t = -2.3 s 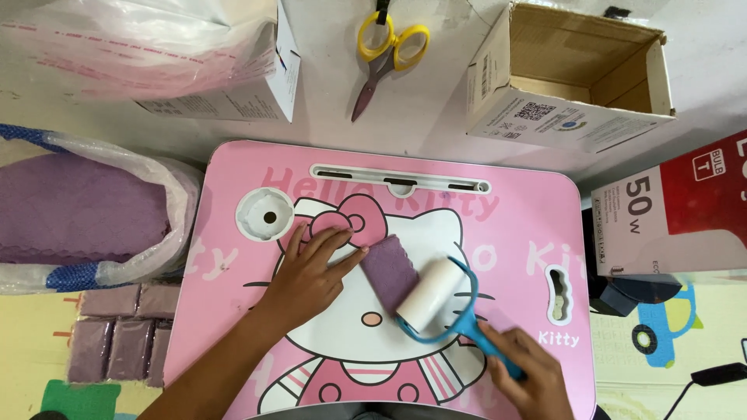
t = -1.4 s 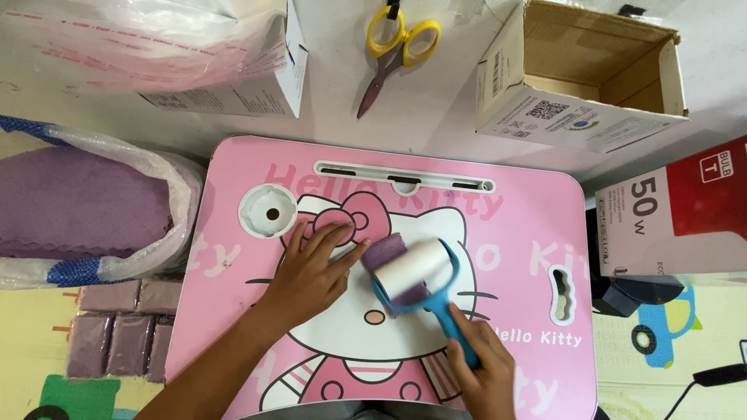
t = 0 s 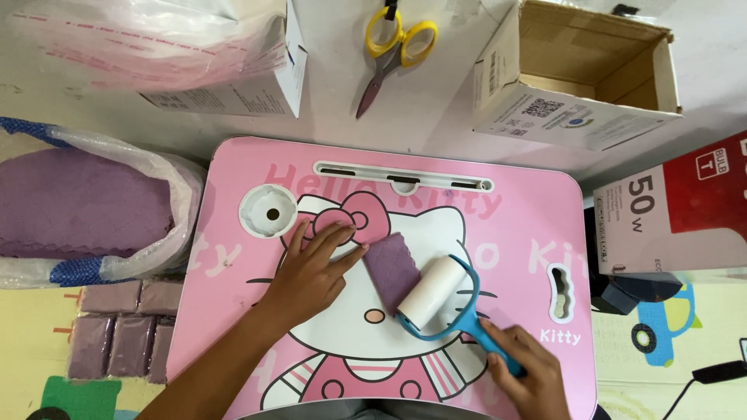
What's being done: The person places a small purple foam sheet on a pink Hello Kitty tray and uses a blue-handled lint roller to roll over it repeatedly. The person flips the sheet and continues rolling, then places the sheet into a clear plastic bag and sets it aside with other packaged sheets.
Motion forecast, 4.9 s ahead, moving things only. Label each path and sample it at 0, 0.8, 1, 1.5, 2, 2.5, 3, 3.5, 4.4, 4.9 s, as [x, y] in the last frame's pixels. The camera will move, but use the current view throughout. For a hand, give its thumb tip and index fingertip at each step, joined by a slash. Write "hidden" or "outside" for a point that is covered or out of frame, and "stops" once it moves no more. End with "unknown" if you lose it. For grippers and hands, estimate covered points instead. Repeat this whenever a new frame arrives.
blue-handled lint roller: [463, 320] outside outside [669, 34] [636, 70] [638, 83] stops
small clear plastic bag: hidden hidden hidden hidden hidden hidden hidden outside [187, 116] [386, 326]
left hand: [337, 266]/[365, 246] [340, 267]/[373, 246] [339, 265]/[373, 248] [339, 265]/[371, 248] [340, 266]/[372, 248] [307, 215]/[304, 204] [211, 64]/outside outside [136, 187]/[120, 206] [384, 359]/[390, 303]
right hand: [489, 354]/[485, 318] outside outside outside/[674, 36] [680, 79]/[603, 71] [432, 261]/[407, 245] [407, 257]/[403, 219] [410, 255]/[407, 218] [416, 252]/[412, 216] [420, 342]/[414, 245]

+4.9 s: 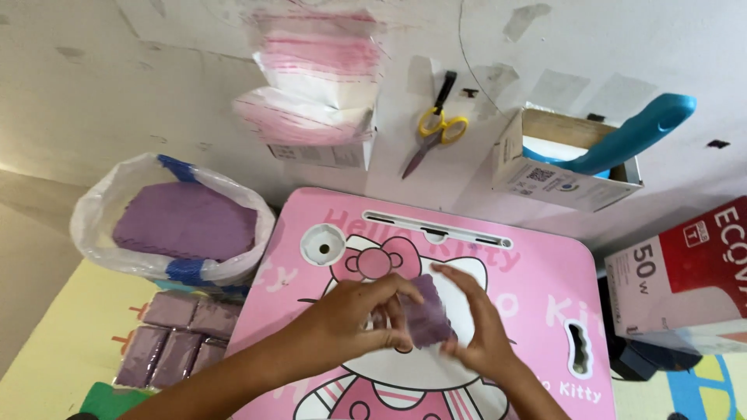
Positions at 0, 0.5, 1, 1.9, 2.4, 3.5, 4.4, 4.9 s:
small folded purple foam sheet: [427, 312] [427, 312] [427, 312] [469, 291] [462, 290] [439, 305] [436, 307] [429, 300]
small clear plastic bag: [414, 321] [400, 305] [398, 312] [408, 317] [415, 325] [401, 315] [398, 316] [407, 317]
left hand: [412, 346]/[418, 304] [384, 290]/[376, 254] [368, 301]/[372, 299] [385, 287]/[387, 286] [401, 303]/[404, 298] [409, 281]/[414, 283] [412, 280]/[420, 275] [413, 286]/[418, 269]
right hand: [440, 344]/[438, 271] [424, 327]/[427, 324] [453, 287]/[436, 276] [478, 290]/[486, 269] [478, 287]/[485, 273] [451, 289]/[452, 277] [442, 288]/[439, 275] [439, 289]/[444, 269]

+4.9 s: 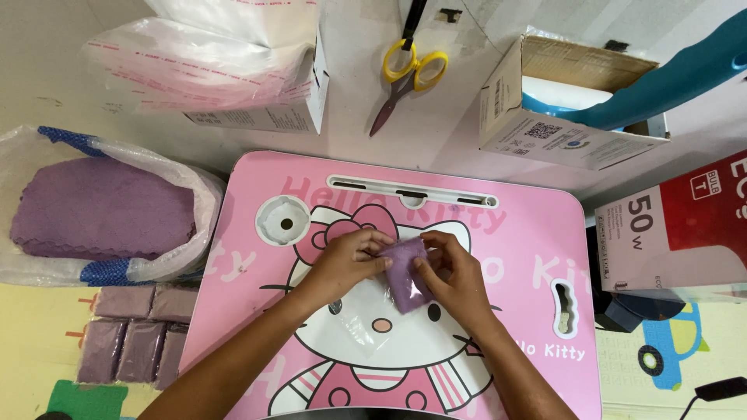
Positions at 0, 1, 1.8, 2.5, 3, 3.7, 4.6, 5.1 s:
small folded purple foam sheet: [407, 274] [392, 271] [393, 271] [399, 272] [393, 272] [396, 269] stops
small clear plastic bag: [384, 297] [395, 263] stops
left hand: [388, 264]/[393, 242] [379, 249]/[378, 229] [378, 249]/[369, 221] [382, 256]/[372, 222] [381, 251]/[360, 212] [380, 254]/[363, 214] [362, 239]/[370, 233] [363, 240]/[370, 237]
right hand: [418, 263]/[423, 240] [428, 254]/[458, 218] [421, 259]/[431, 233] [430, 252]/[450, 219] [420, 256]/[427, 231] [424, 250]/[439, 221] [432, 242]/[428, 233] [434, 249]/[433, 244]

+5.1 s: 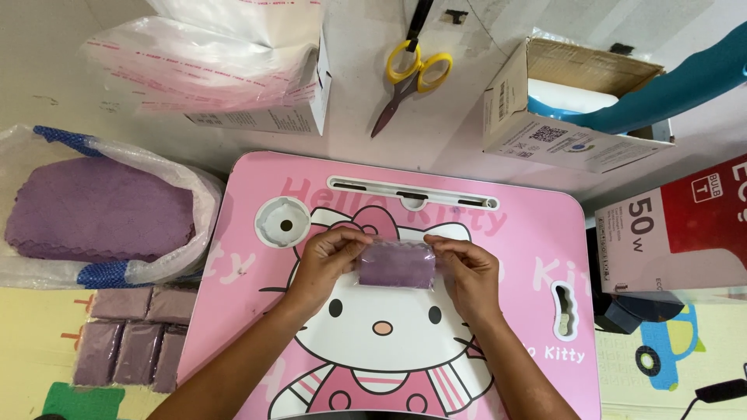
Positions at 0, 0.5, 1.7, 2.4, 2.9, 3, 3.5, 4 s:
small folded purple foam sheet: [397, 264] [401, 261] [399, 256] [349, 301] [263, 319] [225, 321] [66, 360] [109, 310]
small clear plastic bag: [397, 261] [403, 261] [399, 256] [349, 301] [263, 319] [225, 321] [66, 360] [109, 310]
left hand: [364, 241]/[371, 237] [377, 256]/[373, 222] [396, 292]/[396, 256] [323, 326]/[335, 295] [233, 338]/[238, 321] [191, 344]/[196, 328] [42, 387]/[42, 396] [77, 322]/[77, 318]
right hand: [435, 250]/[434, 245] [442, 249]/[436, 247] [399, 302]/[402, 273] [389, 286]/[390, 245] [291, 302]/[291, 269] [279, 300]/[277, 268] [287, 288]/[281, 262] [295, 286]/[290, 262]

